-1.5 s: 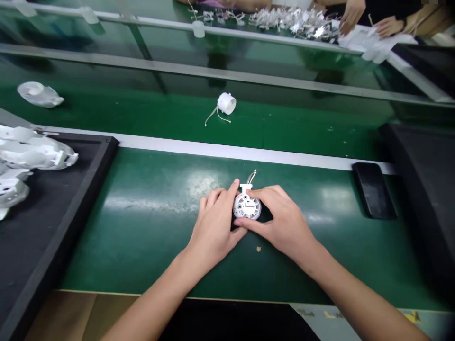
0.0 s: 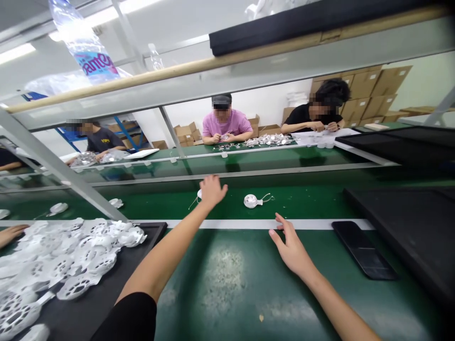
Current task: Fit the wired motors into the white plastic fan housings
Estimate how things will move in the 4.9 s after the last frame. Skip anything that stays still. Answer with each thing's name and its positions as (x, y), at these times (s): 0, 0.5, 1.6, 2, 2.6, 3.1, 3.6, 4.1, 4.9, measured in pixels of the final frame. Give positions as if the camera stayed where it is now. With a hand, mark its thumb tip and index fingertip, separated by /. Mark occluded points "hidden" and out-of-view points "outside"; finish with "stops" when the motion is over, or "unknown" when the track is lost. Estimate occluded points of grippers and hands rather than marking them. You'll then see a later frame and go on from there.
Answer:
white wired motor: (200, 194) (227, 246) (201, 266) (208, 270) (216, 275) (218, 278) (221, 283) (228, 283) (232, 288)
left hand: (229, 187)/(223, 181) (231, 245)/(233, 231) (241, 296)/(231, 259) (242, 301)/(239, 279) (241, 301)/(241, 284) (238, 301)/(240, 285) (237, 303)/(241, 284) (239, 298)/(241, 286) (245, 303)/(245, 282)
right hand: (273, 232)/(276, 214) (259, 247)/(257, 231) (239, 281)/(233, 280) (239, 265)/(247, 278) (243, 268)/(249, 278) (242, 268)/(246, 277) (244, 267)/(248, 274) (246, 272)/(248, 278) (243, 299)/(240, 285)

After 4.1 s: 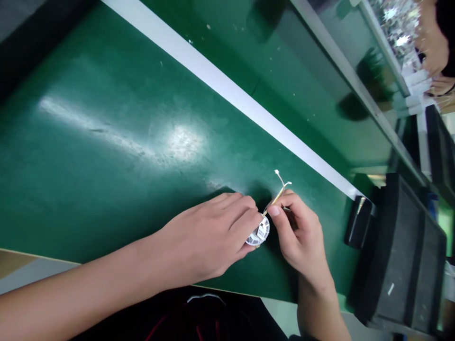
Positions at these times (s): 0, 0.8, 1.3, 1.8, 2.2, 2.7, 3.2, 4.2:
white wired motor: (257, 229) (255, 229) (254, 226) (260, 218) (266, 210) (266, 210) (273, 213) (364, 102)
white plastic fan housing: hidden hidden hidden hidden (359, 334) (339, 244) (281, 219) (382, 100)
left hand: (255, 239)/(262, 225) (261, 248)/(267, 222) (267, 264)/(267, 218) unknown
right hand: (272, 209)/(271, 216) (264, 247)/(269, 231) (262, 239)/(258, 226) unknown

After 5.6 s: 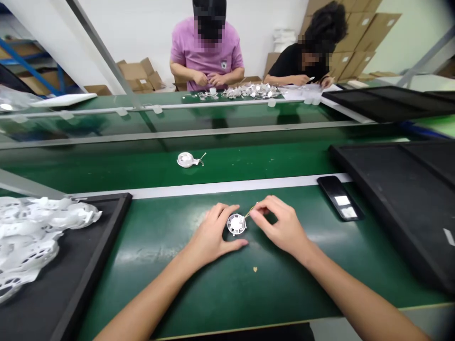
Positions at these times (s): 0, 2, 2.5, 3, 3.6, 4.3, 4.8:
white wired motor: (237, 224) hidden (225, 245) (219, 256) (227, 242) (235, 230) (236, 224)
white plastic fan housing: hidden hidden outside outside (233, 285) (234, 229) (236, 224)
left hand: (242, 238)/(240, 208) (128, 295)/(131, 263) outside outside (238, 265)/(228, 227) (234, 243)/(231, 205) (237, 245)/(234, 209)

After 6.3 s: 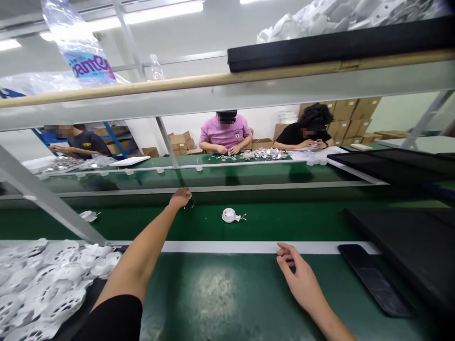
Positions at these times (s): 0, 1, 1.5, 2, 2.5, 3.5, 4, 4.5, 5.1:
white wired motor: (186, 195) (257, 300) (256, 297) (256, 296) (255, 296) (252, 294) (249, 298) (248, 305) (246, 304)
left hand: (199, 184)/(195, 180) (261, 319)/(265, 307) (258, 310)/(262, 301) (255, 308)/(260, 299) (256, 307)/(258, 294) (258, 311)/(250, 284) (260, 321)/(256, 288) (97, 310)/(105, 291) outside/(228, 334)
right hand: (281, 259)/(278, 248) (269, 295)/(267, 296) (267, 300)/(269, 304) (266, 299)/(268, 302) (256, 326)/(253, 283) (264, 299)/(260, 276) (255, 304)/(251, 297) (260, 309)/(253, 287) outside/(241, 319)

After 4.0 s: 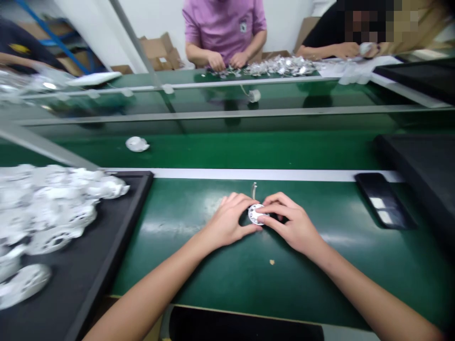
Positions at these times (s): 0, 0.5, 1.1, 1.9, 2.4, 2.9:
white plastic fan housing: hidden hidden (236, 251) (262, 218) (258, 217) (265, 221)
white plastic fan housing: hidden hidden (234, 245) (184, 203) stops
left hand: (265, 229)/(262, 206) (104, 221)/(107, 208) (241, 271)/(238, 241) (242, 231)/(234, 195) (254, 226)/(246, 189) (265, 208)/(268, 205)
right hand: (263, 218)/(258, 213) (267, 221)/(259, 205) (257, 268)/(253, 231) (260, 226)/(257, 203) (259, 225)/(253, 203) (263, 230)/(258, 205)

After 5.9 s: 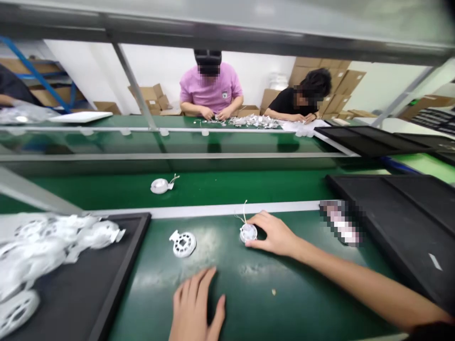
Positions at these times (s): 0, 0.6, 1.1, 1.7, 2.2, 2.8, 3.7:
white wired motor: (248, 233) (258, 254) (260, 254) (260, 255) (261, 256) (254, 259) (292, 312)
white wired motor: hidden (184, 196) (184, 196) (184, 196) (184, 196) (268, 214) (242, 246)
left hand: (221, 298)/(222, 269) (258, 266)/(255, 232) (262, 267)/(260, 248) (262, 266)/(260, 247) (268, 271)/(262, 244) (255, 270)/(253, 247) (285, 321)/(283, 283)
right hand: (248, 237)/(247, 220) (254, 235)/(255, 242) (258, 250)/(260, 246) (263, 257)/(256, 257) (218, 225)/(213, 223) (252, 217)/(257, 216) (290, 320)/(286, 297)

